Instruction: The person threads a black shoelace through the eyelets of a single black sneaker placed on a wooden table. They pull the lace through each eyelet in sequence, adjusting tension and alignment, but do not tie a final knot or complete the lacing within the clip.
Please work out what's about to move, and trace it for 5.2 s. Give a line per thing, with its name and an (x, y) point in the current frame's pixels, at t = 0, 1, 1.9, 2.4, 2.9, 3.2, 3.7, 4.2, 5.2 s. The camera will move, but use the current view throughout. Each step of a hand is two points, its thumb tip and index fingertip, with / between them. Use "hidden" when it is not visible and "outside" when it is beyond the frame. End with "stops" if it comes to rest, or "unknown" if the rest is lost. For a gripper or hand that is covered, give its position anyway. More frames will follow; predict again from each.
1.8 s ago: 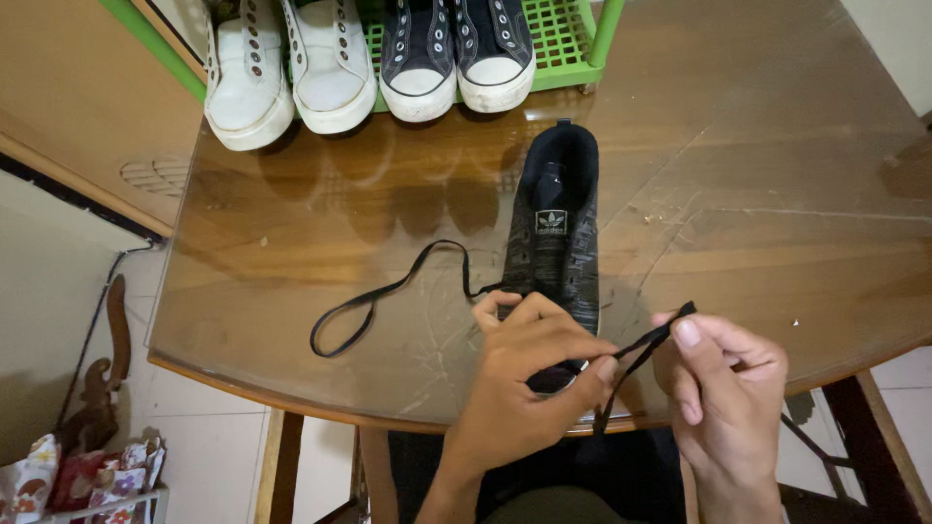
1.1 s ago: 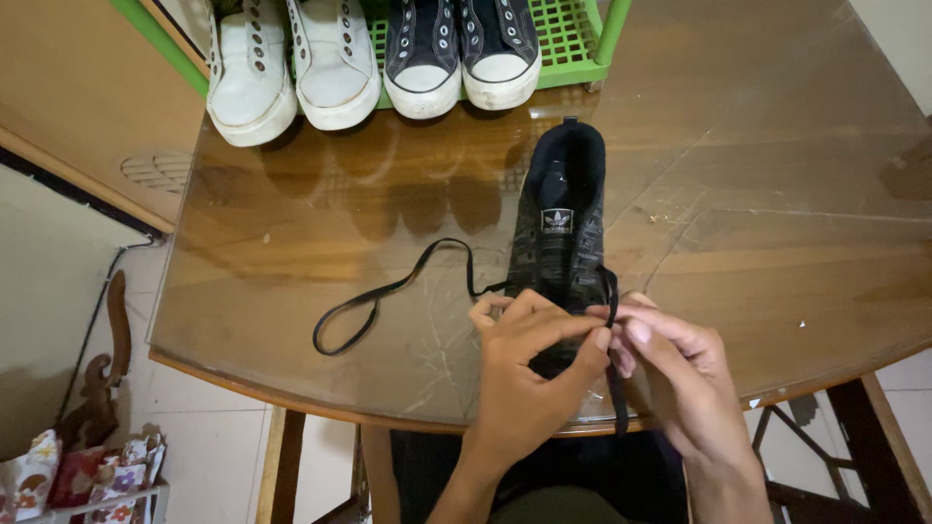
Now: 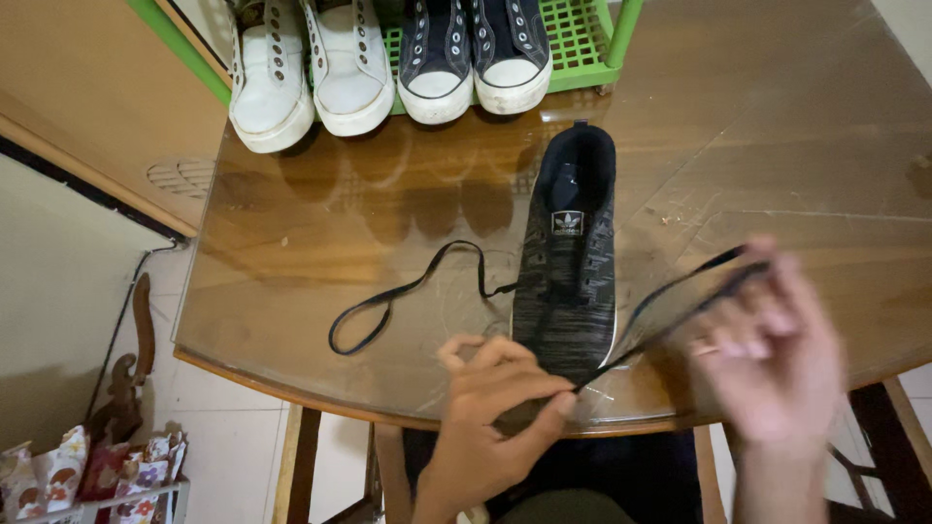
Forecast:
black shoelace: (505, 290) (509, 292) (588, 306) (624, 297) (625, 281) (638, 317) (617, 331) (575, 305) (653, 294)
left hand: (569, 402)/(566, 393) (610, 403)/(616, 378) (550, 328)/(562, 281) (614, 318)/(617, 304) (623, 298)/(622, 277) (644, 342)/(640, 321) (595, 362)/(592, 345) (589, 360)/(581, 310) (665, 338)/(640, 326)
right hand: (799, 265)/(766, 253) (617, 383)/(617, 360) (883, 346)/(864, 347) (928, 241)/(894, 269) (735, 210)/(719, 243) (653, 318)/(622, 302) (670, 304)/(650, 298) (685, 298)/(670, 292) (646, 355)/(646, 346)

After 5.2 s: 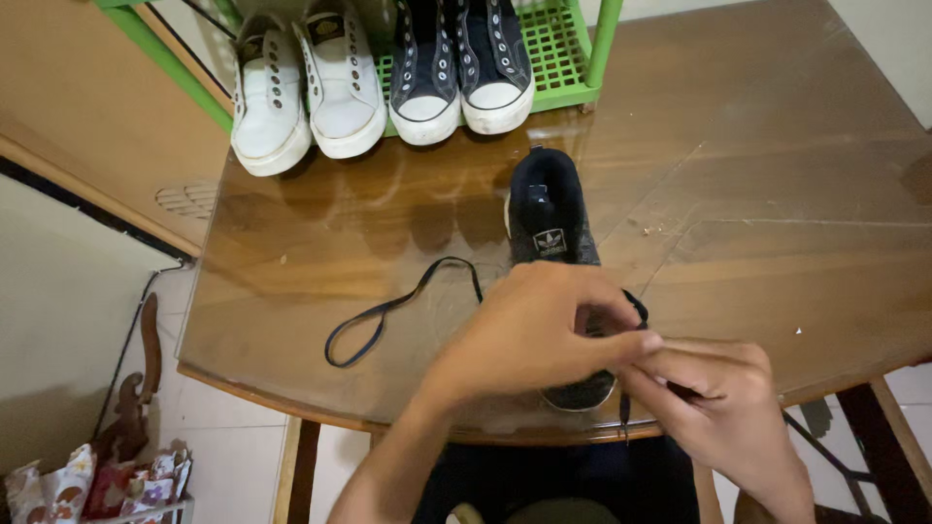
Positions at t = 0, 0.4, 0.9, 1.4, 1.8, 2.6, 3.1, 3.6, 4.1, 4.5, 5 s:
black shoelace: (629, 306) (533, 304) (529, 316) (521, 314) (521, 311) (536, 307) (540, 340) (546, 334) (550, 336) (522, 322) (523, 322)
left hand: (639, 349)/(618, 337) (385, 157)/(416, 148) (430, 270)/(430, 254) (624, 399)/(620, 375) (623, 372)/(618, 363) (637, 358)/(645, 347) (618, 431)/(615, 417) (560, 476)/(559, 462) (517, 489)/(519, 471) (586, 424)/(590, 382) (595, 429)/(604, 418)
right hand: (626, 366)/(625, 357) (602, 371)/(596, 359) (626, 365)/(615, 352) (636, 412)/(631, 389) (627, 416)/(621, 396) (683, 382)/(653, 358) (667, 385)/(647, 386) (721, 332)/(690, 332) (740, 313)/(720, 312) (608, 412)/(612, 412) (609, 428)/(618, 429)

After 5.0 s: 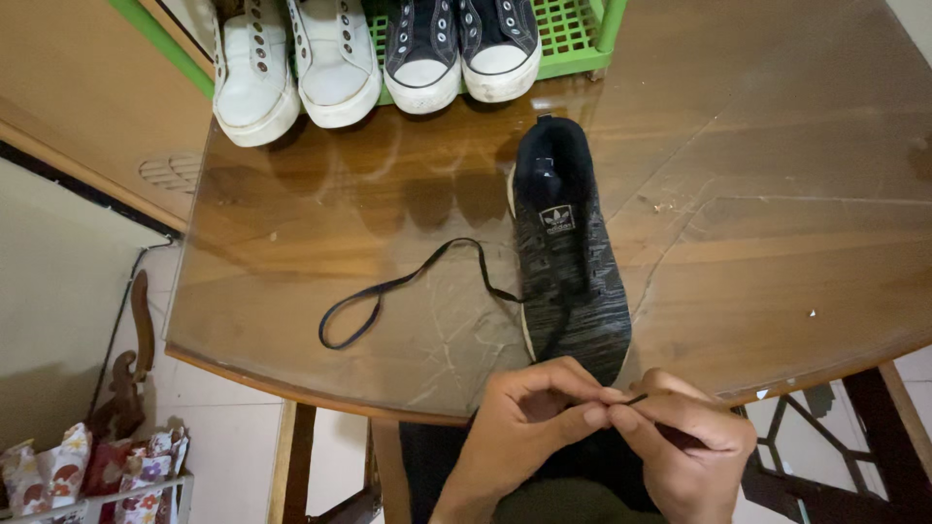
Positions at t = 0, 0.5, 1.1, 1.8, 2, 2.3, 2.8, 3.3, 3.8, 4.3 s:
black knit sneaker: (566, 255) (570, 255) (578, 248) (566, 251) (561, 253) (560, 253) (561, 253) (559, 254) (557, 272) (544, 275)
black shoelace: (524, 301) (489, 265) (498, 275) (491, 284) (492, 283) (488, 283) (487, 280) (485, 275) (487, 307) (481, 322)
left hand: (599, 411)/(609, 400) (587, 304)/(580, 292) (601, 276)/(592, 270) (596, 285)/(585, 291) (593, 284)/(582, 288) (591, 283)/(585, 279) (590, 281)/(585, 278) (582, 286)/(578, 280) (432, 322)/(443, 290) (314, 368)/(324, 315)
right hand: (612, 409)/(621, 409) (596, 293)/(618, 270) (620, 284)/(617, 278) (619, 288)/(617, 281) (619, 286)/(613, 278) (616, 276)/(617, 269) (655, 259)/(667, 235) (608, 279)/(610, 272) (611, 285)/(609, 280) (607, 294)/(600, 298)

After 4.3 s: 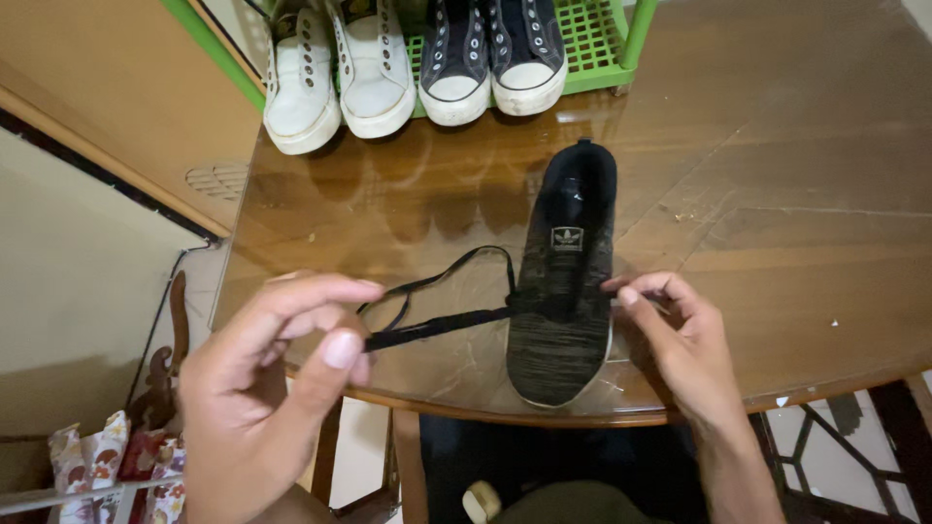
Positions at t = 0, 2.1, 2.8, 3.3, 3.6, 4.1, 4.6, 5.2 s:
black shoelace: (502, 311) hidden (615, 278) (603, 264) (546, 286) (546, 286) (546, 286) (564, 289)
left hand: (355, 338)/(364, 292) (625, 288)/(618, 281) (580, 259)/(600, 236) (517, 317)/(533, 276) (524, 322)/(524, 287) (526, 329)/(526, 294) (548, 312)/(535, 301) (555, 308)/(543, 294)

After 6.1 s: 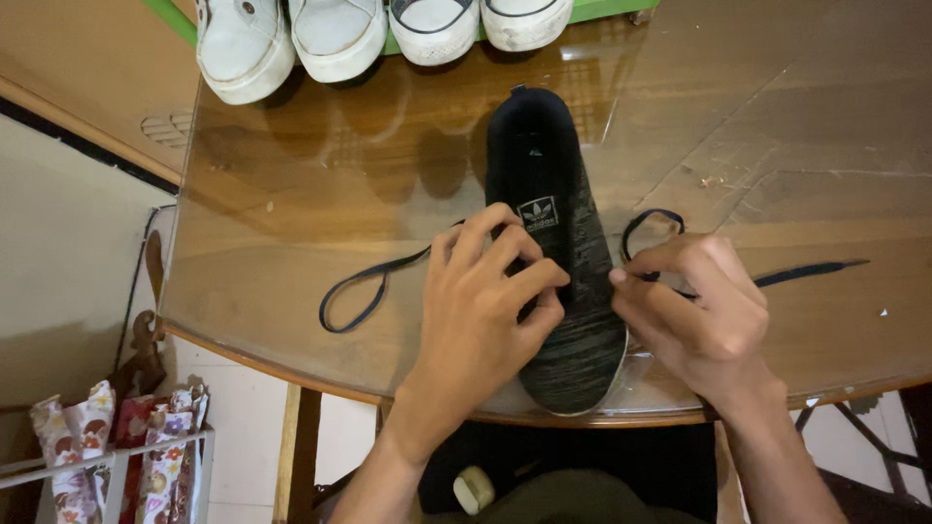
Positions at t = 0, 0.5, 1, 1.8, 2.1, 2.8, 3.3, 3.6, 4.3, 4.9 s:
black shoelace: (594, 287) (594, 294) (588, 278) (605, 267) (608, 273) (594, 276) (608, 283) (607, 283) (551, 296) (651, 359)
left hand: (550, 294)/(557, 283) (558, 288)/(559, 281) (563, 307)/(558, 287) (568, 347)/(553, 271) (576, 338)/(565, 269) (554, 313)/(525, 281) (603, 288)/(597, 265) (594, 293)/(588, 267) (749, 321)/(733, 289) (624, 351)/(626, 328)
right hand: (609, 289)/(623, 287) (606, 303)/(615, 300) (602, 269)/(607, 278) (642, 261)/(646, 257) (639, 260)/(636, 249) (673, 260)/(646, 255) (743, 248)/(714, 243) outside (777, 300)/(752, 272) (774, 277)/(759, 252)

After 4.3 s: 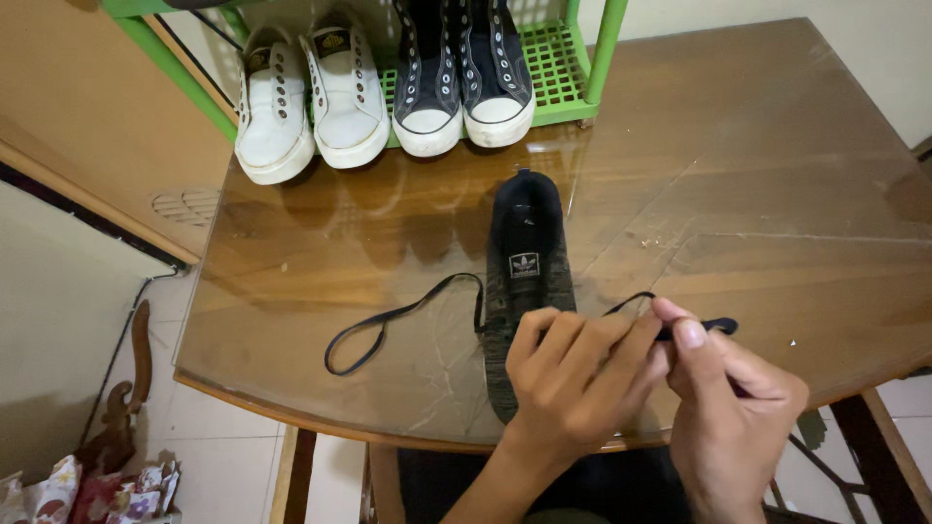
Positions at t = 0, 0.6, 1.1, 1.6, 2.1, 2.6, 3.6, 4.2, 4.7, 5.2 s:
black shoelace: (524, 313) (592, 358) (570, 389) (567, 371) (533, 331) (527, 331) (511, 322) (505, 316) (501, 318) (501, 299)
left hand: (664, 336)/(649, 312) (584, 369)/(583, 349) (508, 428)/(506, 413) (479, 421)/(469, 414) (561, 424)/(525, 400) (525, 403)/(519, 395) (514, 321)/(489, 295) (507, 319)/(492, 299) (481, 297)/(480, 294) (501, 305)/(496, 303)
right hand: (689, 325)/(673, 307) (687, 309)/(678, 292) (727, 282)/(705, 284) (781, 242)/(752, 259) (545, 412)/(543, 368) (540, 419)/(541, 393) (532, 324)/(528, 311) (522, 315)/(519, 300) stops

